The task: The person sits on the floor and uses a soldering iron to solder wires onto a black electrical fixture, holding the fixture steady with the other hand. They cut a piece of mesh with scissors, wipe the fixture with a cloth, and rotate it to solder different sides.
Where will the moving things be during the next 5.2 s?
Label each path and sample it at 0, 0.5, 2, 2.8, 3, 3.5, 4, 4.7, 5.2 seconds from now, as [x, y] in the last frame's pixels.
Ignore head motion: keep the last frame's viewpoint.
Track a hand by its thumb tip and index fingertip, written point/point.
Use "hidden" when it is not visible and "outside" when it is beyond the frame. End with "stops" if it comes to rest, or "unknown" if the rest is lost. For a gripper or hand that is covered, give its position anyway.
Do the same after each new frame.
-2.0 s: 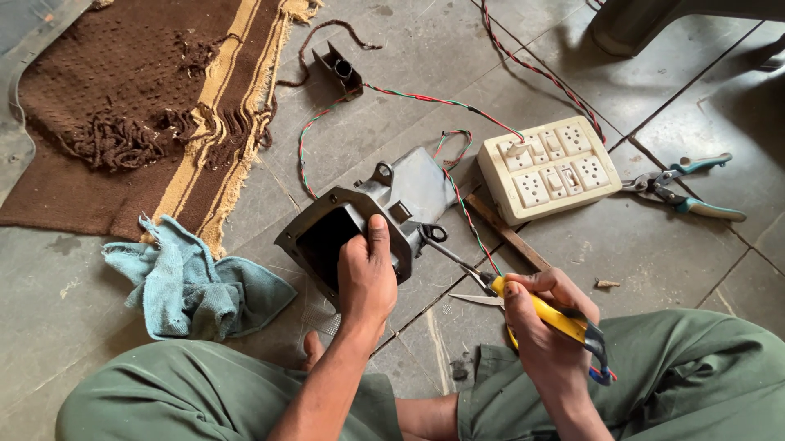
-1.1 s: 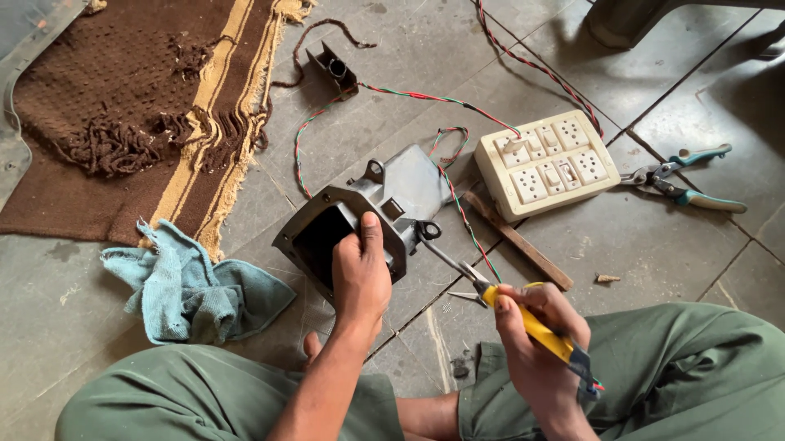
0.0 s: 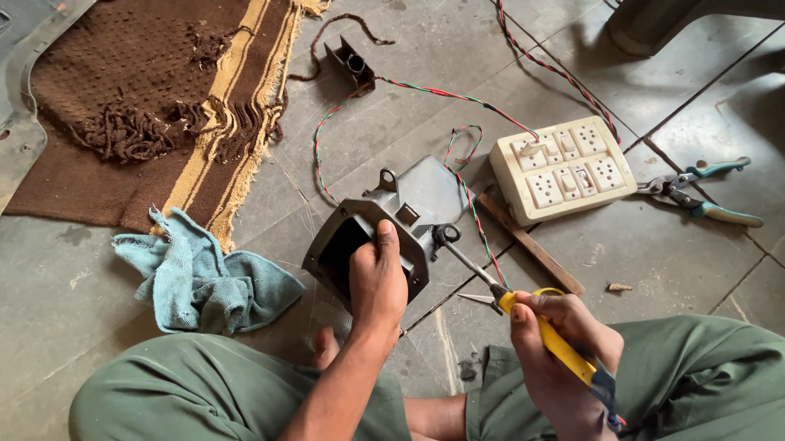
yellow soldering iron: [540, 328] [556, 292] [547, 283] [550, 279] [546, 300] [546, 307] [558, 310] [606, 299] [604, 297]
light blue cloth: [205, 278] [205, 278] [205, 278] [191, 272] [293, 276] [342, 266] [356, 264] stops
left hand: [384, 221]/[406, 258] [381, 233]/[384, 273] [260, 296]/[235, 282] [272, 252]/[263, 243] [287, 245]/[288, 247] [424, 243]/[419, 226] [442, 250]/[445, 234] [423, 264]/[430, 239] [434, 276]/[436, 232]
right hand: [520, 309]/[529, 308] [544, 272]/[532, 279] [527, 265]/[527, 277] [524, 261]/[523, 271] [528, 279]/[522, 282] [530, 287]/[523, 290] [540, 291]/[537, 296] [596, 277]/[583, 282] [595, 276]/[582, 281]

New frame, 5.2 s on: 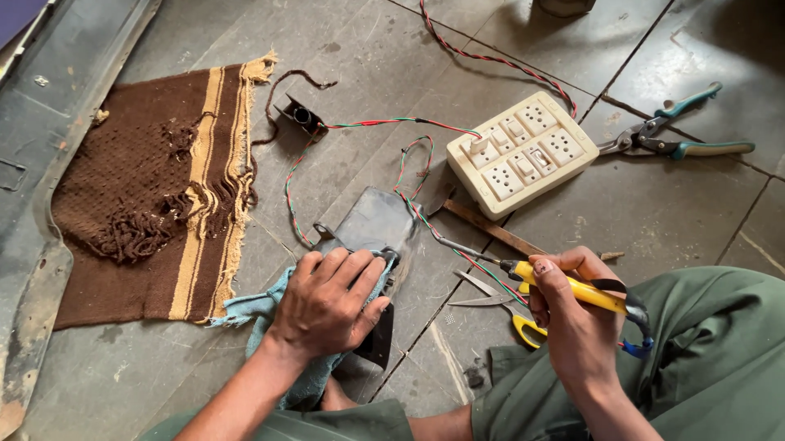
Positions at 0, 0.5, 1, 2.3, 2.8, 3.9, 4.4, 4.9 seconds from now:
black plastic fixture housing: [368, 247] [368, 247] [366, 247] [365, 250] [362, 268] [341, 272] [360, 309] [378, 319]
yellow soldering iron: [558, 282] [562, 280] [570, 278] [566, 277] [558, 271] [398, 223] [398, 214] [425, 232]
light blue cloth: [272, 318] [271, 314] [274, 311] [264, 326] [270, 303] [245, 322] [260, 315] [253, 305]
left hand: [385, 301]/[377, 258] [386, 300]/[379, 265] [383, 299]/[382, 264] [367, 290]/[366, 261] [219, 238]/[219, 236] [181, 258]/[197, 262] [285, 265]/[289, 262] [370, 229]/[353, 252]
right hand: [541, 262]/[535, 269] [550, 259]/[544, 268] [558, 258]/[551, 265] [555, 257]/[545, 266] [543, 253]/[539, 247] [386, 276]/[382, 222] [403, 275]/[378, 213] [414, 290]/[405, 224]

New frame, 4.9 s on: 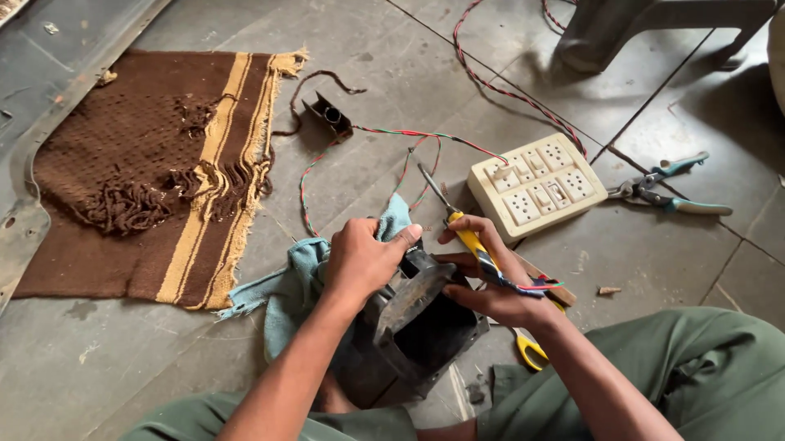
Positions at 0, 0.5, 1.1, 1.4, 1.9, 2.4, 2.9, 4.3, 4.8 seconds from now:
yellow soldering iron: [470, 240] [581, 268] [530, 287] [531, 282] [529, 277] [529, 275] [529, 275] [528, 275] [528, 282]
right hand: [451, 294]/[451, 230] [582, 253]/[583, 238] [509, 286]/[518, 283] [508, 285]/[512, 275] [509, 281]/[520, 276] [508, 279]/[522, 276] [505, 280]/[521, 275] [504, 280]/[524, 277] [508, 287]/[510, 275]

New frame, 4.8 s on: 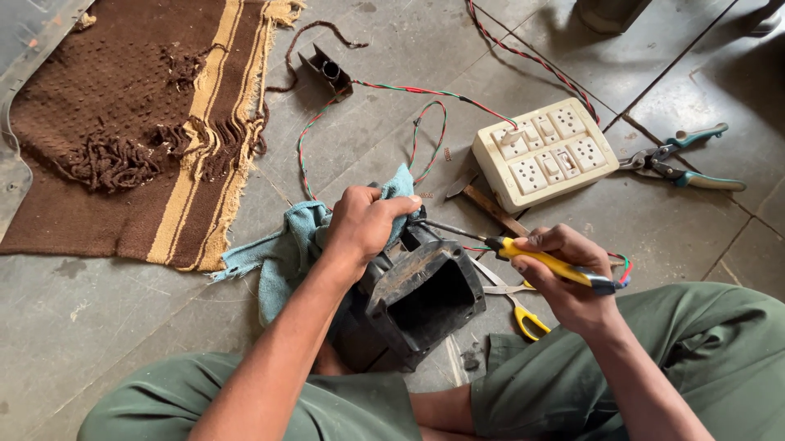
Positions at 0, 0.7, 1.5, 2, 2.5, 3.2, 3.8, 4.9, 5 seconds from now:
left hand: [414, 202]/[398, 224] [415, 202]/[409, 215] [413, 201]/[411, 214] [413, 200]/[406, 218] [412, 199]/[408, 213] stops

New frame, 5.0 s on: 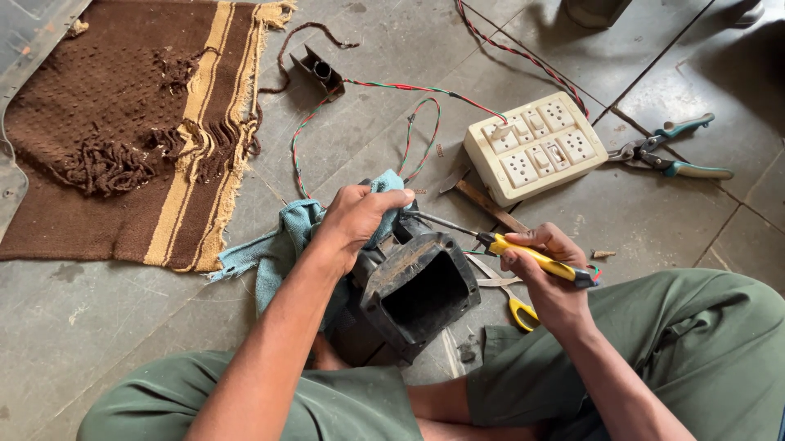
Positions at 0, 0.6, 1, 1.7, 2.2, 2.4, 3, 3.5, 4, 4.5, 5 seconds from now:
yellow soldering iron: [527, 256] [530, 252] [533, 247] [535, 239] [542, 239] [545, 239] [540, 241] [536, 238] [536, 239] [538, 236] [530, 244]
right hand: [509, 251]/[509, 242] [515, 252]/[513, 239] [512, 247]/[516, 238] [521, 236]/[526, 235] [521, 233]/[523, 234] [527, 232]/[530, 235] [522, 237]/[527, 238] [519, 233]/[526, 236] [518, 229]/[520, 232] [514, 232]/[518, 228] [506, 243]/[513, 237]

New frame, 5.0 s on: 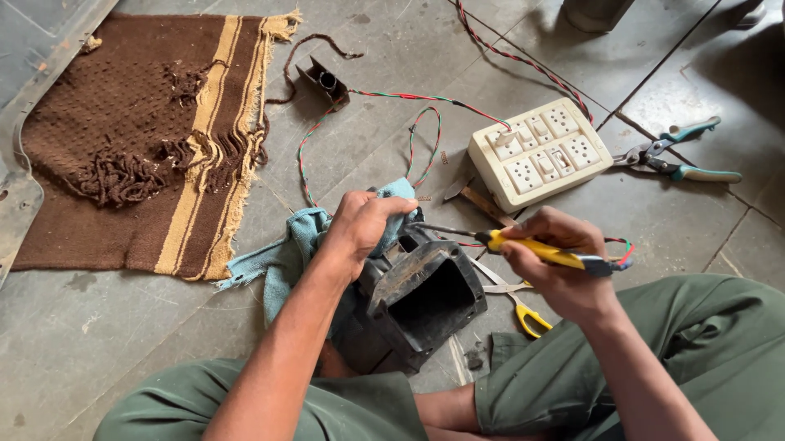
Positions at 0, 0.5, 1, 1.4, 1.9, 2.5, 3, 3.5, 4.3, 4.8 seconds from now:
black plastic fixture housing: [402, 294] [403, 294] [403, 295] [405, 295] [408, 296] [396, 295] [393, 249] [379, 234] [379, 277] [415, 287]
yellow soldering iron: [532, 249] [537, 250] [544, 239] [542, 246] [546, 245] [576, 222] [335, 31] [322, 68] [294, 73] [294, 73]
light blue cloth: [292, 257] [292, 257] [293, 258] [295, 257] [296, 258] [283, 258] [266, 254] [253, 249] [251, 283] [288, 282]
left hand: [409, 203]/[408, 215] [408, 205]/[407, 217] [409, 206]/[408, 218] [409, 204]/[408, 219] [412, 205]/[410, 220] [408, 205]/[408, 218] [392, 199]/[390, 210] [378, 188]/[368, 201] [381, 212]/[380, 208] [412, 220]/[408, 205]
right hand: [508, 248]/[515, 242] [510, 250]/[518, 245] [523, 234]/[524, 234] [521, 240]/[525, 242] [526, 241]/[532, 243] [563, 223]/[564, 220] [345, 36]/[330, 30] [329, 103]/[364, 81] [320, 241]/[317, 238] [320, 253]/[315, 248]

